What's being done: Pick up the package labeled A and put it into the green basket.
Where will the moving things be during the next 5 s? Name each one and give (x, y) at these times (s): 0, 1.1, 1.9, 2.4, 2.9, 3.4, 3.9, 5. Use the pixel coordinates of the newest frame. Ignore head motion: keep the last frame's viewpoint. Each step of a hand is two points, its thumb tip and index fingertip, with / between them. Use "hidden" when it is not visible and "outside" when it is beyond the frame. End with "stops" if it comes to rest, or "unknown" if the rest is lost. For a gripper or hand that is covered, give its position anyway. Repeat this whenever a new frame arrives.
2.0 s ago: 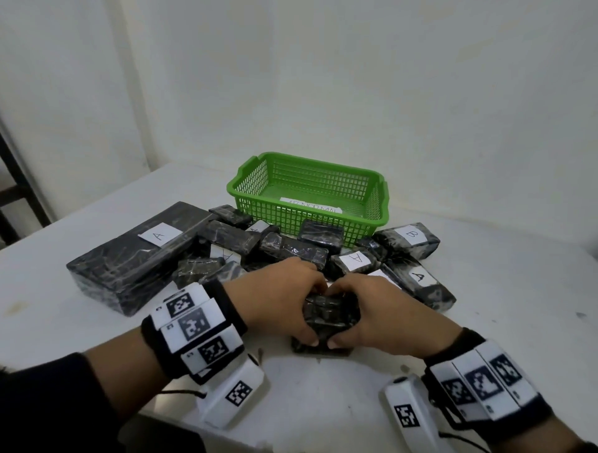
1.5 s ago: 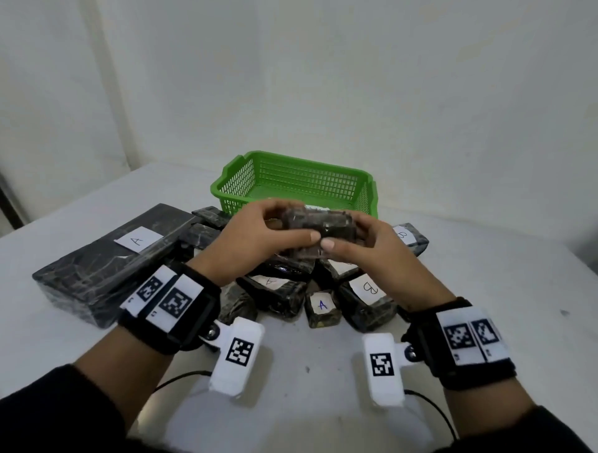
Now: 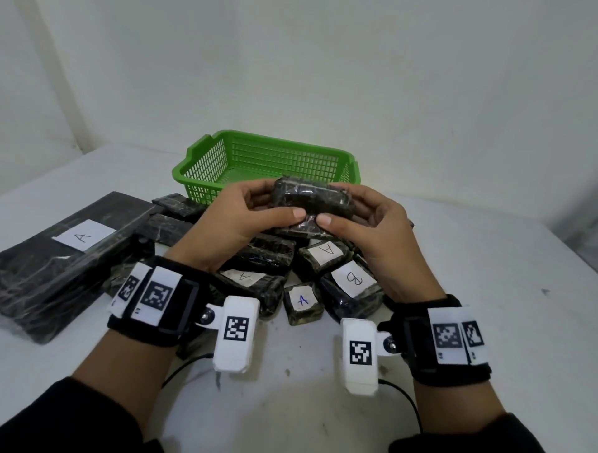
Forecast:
dark wrapped package with red A label: (311, 203) (314, 223) (303, 201) (312, 219) (310, 213) (307, 207) (314, 235) (320, 211)
left hand: (300, 214)/(302, 193) (302, 231)/(307, 210) (291, 229)/(285, 186) (305, 225)/(303, 202) (305, 226)/(298, 187) (296, 241)/(294, 186) (308, 234)/(312, 220) (311, 220)/(305, 196)
right hand: (321, 223)/(330, 190) (315, 229)/(321, 210) (315, 239)/(323, 202) (323, 230)/(328, 201) (320, 234)/(326, 201) (327, 214)/(318, 211) (325, 225)/(323, 211) (329, 220)/(321, 207)

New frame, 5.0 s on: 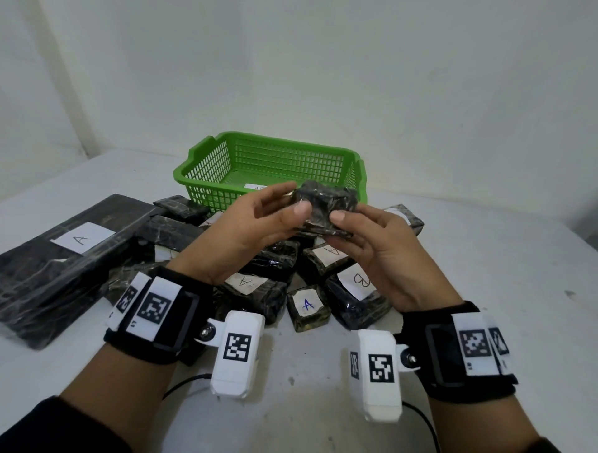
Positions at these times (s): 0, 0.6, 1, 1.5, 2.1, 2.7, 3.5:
dark wrapped package with red A label: (324, 207) (317, 211) (307, 205) (305, 211) (314, 222) (315, 204) (303, 197)
left hand: (314, 218)/(308, 194) (303, 218)/(313, 206) (304, 228)/(297, 187) (300, 230)/(300, 186) (304, 225)/(305, 192) (313, 231)/(295, 182) (293, 187)/(283, 181)
right hand: (334, 217)/(325, 205) (327, 227)/(327, 202) (321, 220)/(327, 196) (316, 234)/(326, 197) (325, 229)/(325, 202) (326, 234)/(328, 196) (320, 202)/(318, 197)

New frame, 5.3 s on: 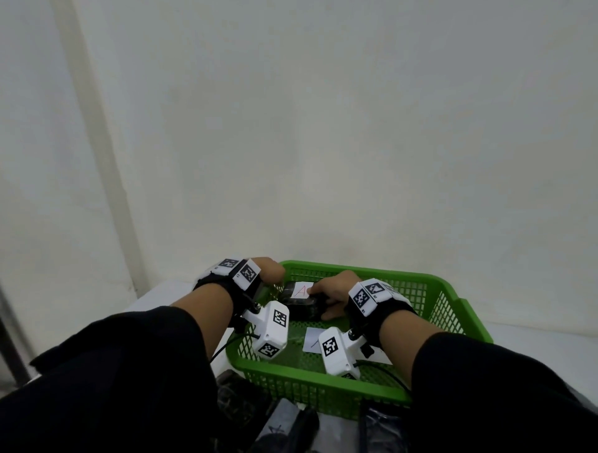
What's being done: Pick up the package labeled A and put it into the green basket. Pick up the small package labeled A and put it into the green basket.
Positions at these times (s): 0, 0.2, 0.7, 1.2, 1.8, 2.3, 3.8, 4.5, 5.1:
left hand: (275, 271)/(270, 273) (278, 271)/(271, 272) (274, 260)/(267, 259) (271, 286)/(269, 245) outside/(331, 363) outside outside outside outside
right hand: (310, 295)/(318, 301) (310, 294)/(320, 298) (312, 271)/(332, 277) (299, 291)/(331, 236) outside/(377, 337) outside outside outside outside

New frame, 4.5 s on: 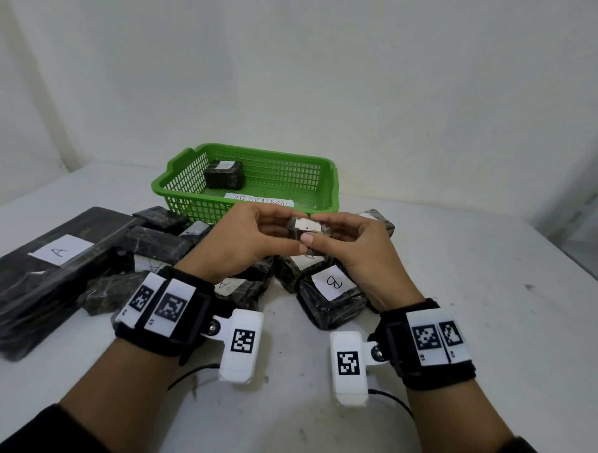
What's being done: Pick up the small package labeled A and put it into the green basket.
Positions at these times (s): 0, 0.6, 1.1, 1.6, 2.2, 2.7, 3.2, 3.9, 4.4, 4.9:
left hand: (302, 253)/(305, 220) (299, 248)/(301, 212) (304, 257)/(310, 214) (304, 257)/(309, 214) (306, 240)/(305, 204) (304, 246)/(306, 212) (314, 245)/(310, 203) (308, 251)/(305, 207) (309, 249)/(313, 212) (312, 246)/(313, 214)
right hand: (306, 239)/(313, 217) (309, 244)/(315, 210) (317, 225)/(312, 219) (316, 235)/(316, 224) (315, 236)/(319, 212) (331, 230)/(319, 221) (319, 241)/(326, 209) (328, 227)/(324, 220) (321, 238)/(332, 208) (325, 233)/(315, 221)

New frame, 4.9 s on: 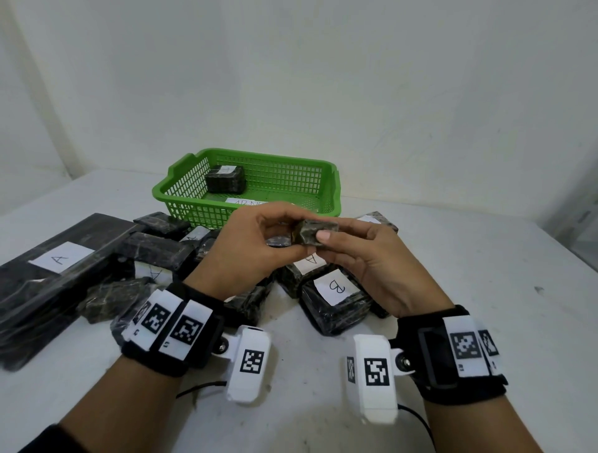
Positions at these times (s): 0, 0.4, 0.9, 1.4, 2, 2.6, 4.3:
small wrapped package with blue A label: (316, 233) (316, 236) (319, 218) (322, 236) (317, 238) (320, 220) (255, 188)
left hand: (314, 250)/(315, 218) (310, 255)/(311, 225) (324, 244)/(312, 202) (317, 254)/(315, 220) (318, 260)/(317, 224) (309, 225)/(308, 209) (201, 155)/(197, 152)
right hand: (326, 237)/(316, 224) (326, 236)/(315, 222) (329, 238)/(328, 207) (329, 229)/(321, 225) (324, 240)/(322, 228) (335, 223)/(331, 211) (255, 184)/(260, 188)

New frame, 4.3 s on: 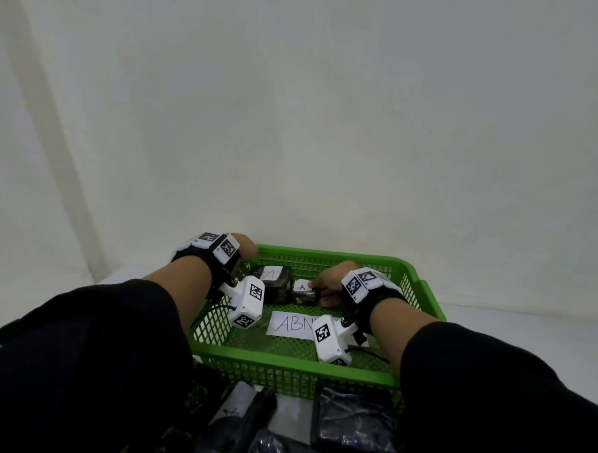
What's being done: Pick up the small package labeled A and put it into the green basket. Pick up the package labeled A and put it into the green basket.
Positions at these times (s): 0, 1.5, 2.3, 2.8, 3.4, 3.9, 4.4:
small wrapped package with blue A label: (305, 291) (308, 303) stops
oblong glossy black wrapped package: (280, 444) (280, 444) (296, 431) (296, 435) (324, 357) (370, 354) (406, 376)
left hand: (240, 251)/(235, 246) (272, 355)/(278, 281) outside/(277, 446) outside/(291, 432) (306, 438)/(304, 359) (376, 427)/(365, 392) outside/(397, 395)
right hand: (306, 288)/(314, 296) (294, 390)/(336, 288) outside/(318, 428) outside (359, 449)/(367, 377) outside/(421, 379) outside/(450, 401)

